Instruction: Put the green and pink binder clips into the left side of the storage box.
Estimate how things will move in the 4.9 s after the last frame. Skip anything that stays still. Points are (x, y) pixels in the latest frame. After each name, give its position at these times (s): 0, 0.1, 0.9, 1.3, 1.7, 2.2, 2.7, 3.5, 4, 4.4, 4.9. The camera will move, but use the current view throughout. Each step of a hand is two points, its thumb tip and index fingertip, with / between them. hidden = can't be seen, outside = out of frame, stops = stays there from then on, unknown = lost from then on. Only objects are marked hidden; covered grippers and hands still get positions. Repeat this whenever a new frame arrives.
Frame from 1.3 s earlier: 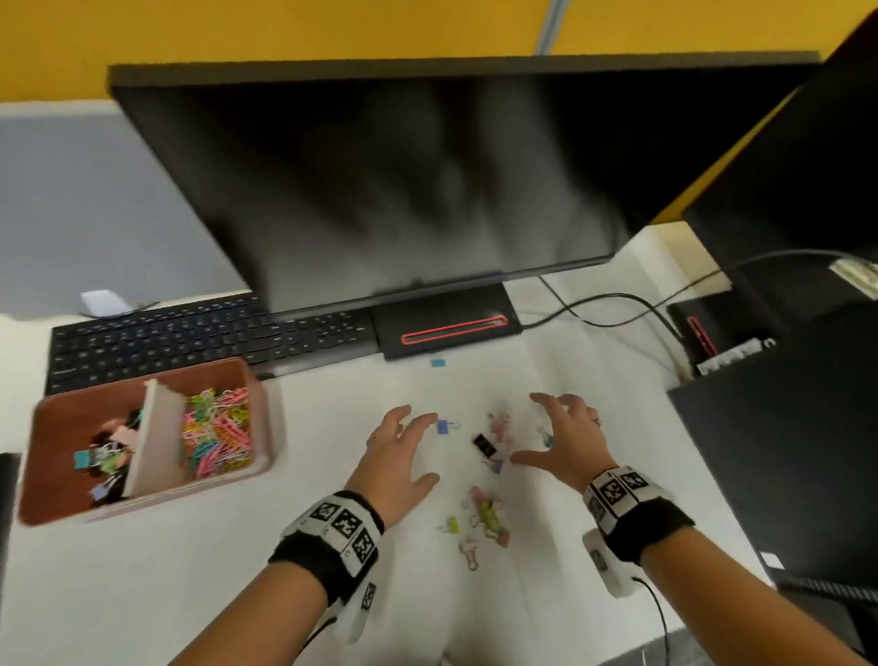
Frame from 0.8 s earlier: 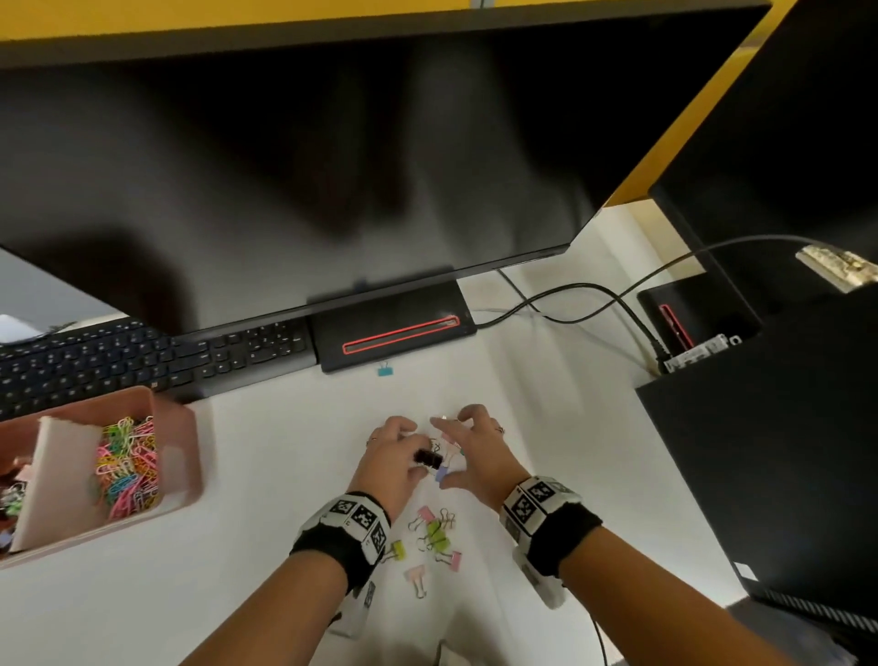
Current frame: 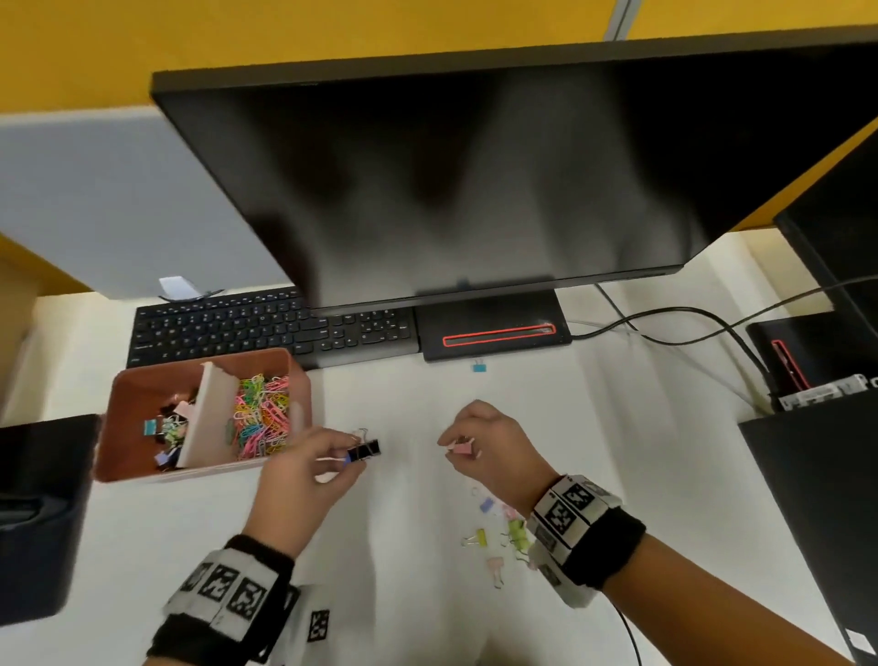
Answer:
black binder clip: (364, 450) (286, 437) hidden hidden hidden hidden hidden hidden hidden hidden hidden
pink binder clip: (462, 448) (398, 437) hidden hidden hidden hidden hidden hidden hidden hidden hidden
teal binder clip: (479, 367) (479, 367) (479, 367) (478, 366) (490, 436) (475, 468) (469, 464) (476, 461) (464, 472) (379, 466) hidden
yellow binder clip: (479, 537) (479, 537) (479, 537) (479, 538) (459, 508) (439, 500) (418, 493) (408, 496) (397, 489) (255, 476) hidden
lavender-blue binder clip: (487, 504) (487, 504) (487, 504) (477, 501) (467, 499) (435, 481) (426, 481) (414, 488) (403, 479) (252, 464) hidden
left hand: (358, 469)/(359, 449) (286, 456)/(279, 433) (363, 460)/(374, 437) (497, 564)/(514, 508) (470, 508)/(484, 493) (440, 495)/(446, 473) (425, 498)/(437, 478) (413, 502)/(426, 481) (404, 496)/(414, 476) (258, 486)/(260, 459) (110, 439)/(125, 401)
right hand: (455, 450)/(440, 447) (392, 440)/(375, 439) (462, 420)/(458, 395) (488, 403)/(480, 366) (490, 462)/(487, 441) (488, 521)/(473, 474) (482, 482)/(465, 464) (476, 481)/(468, 463) (456, 489)/(458, 475) (363, 483)/(363, 479) (167, 422)/(170, 397)

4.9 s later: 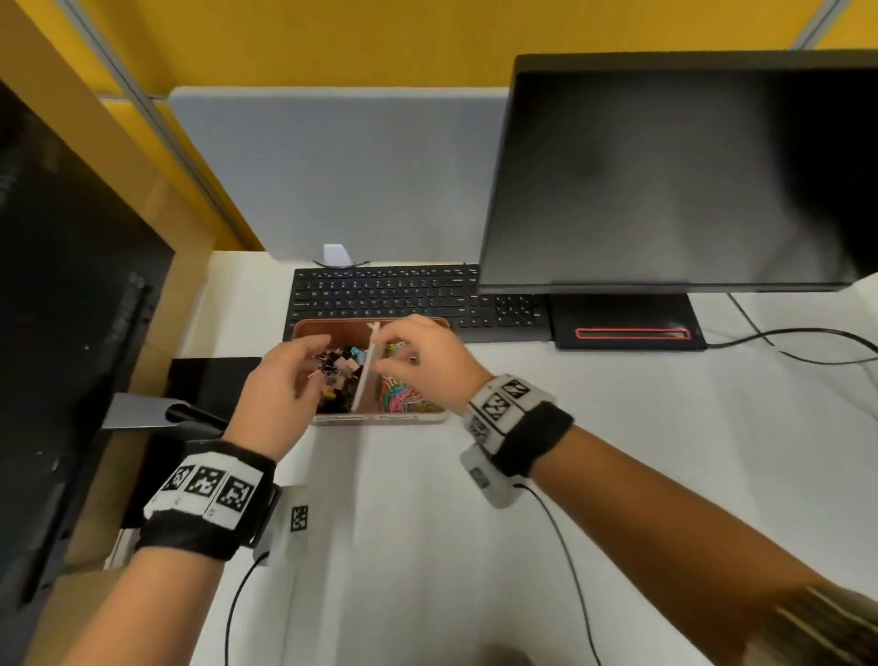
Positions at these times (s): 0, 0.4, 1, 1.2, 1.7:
bunch of green and pink binder clips: (649, 533) (649, 533) (647, 521) (649, 518) (701, 490)
pale pink binder clip: (622, 555) (622, 555) (609, 532) (611, 529) (658, 548)
left hand: (317, 375)/(331, 344) (552, 461)/(566, 447) (617, 548)/(628, 536) (614, 538)/(630, 530) (671, 556)/(680, 542)
right hand: (373, 365)/(371, 344) (661, 534)/(644, 449) (651, 535)/(634, 511) (649, 532)/(636, 512) (693, 507)/(694, 483)

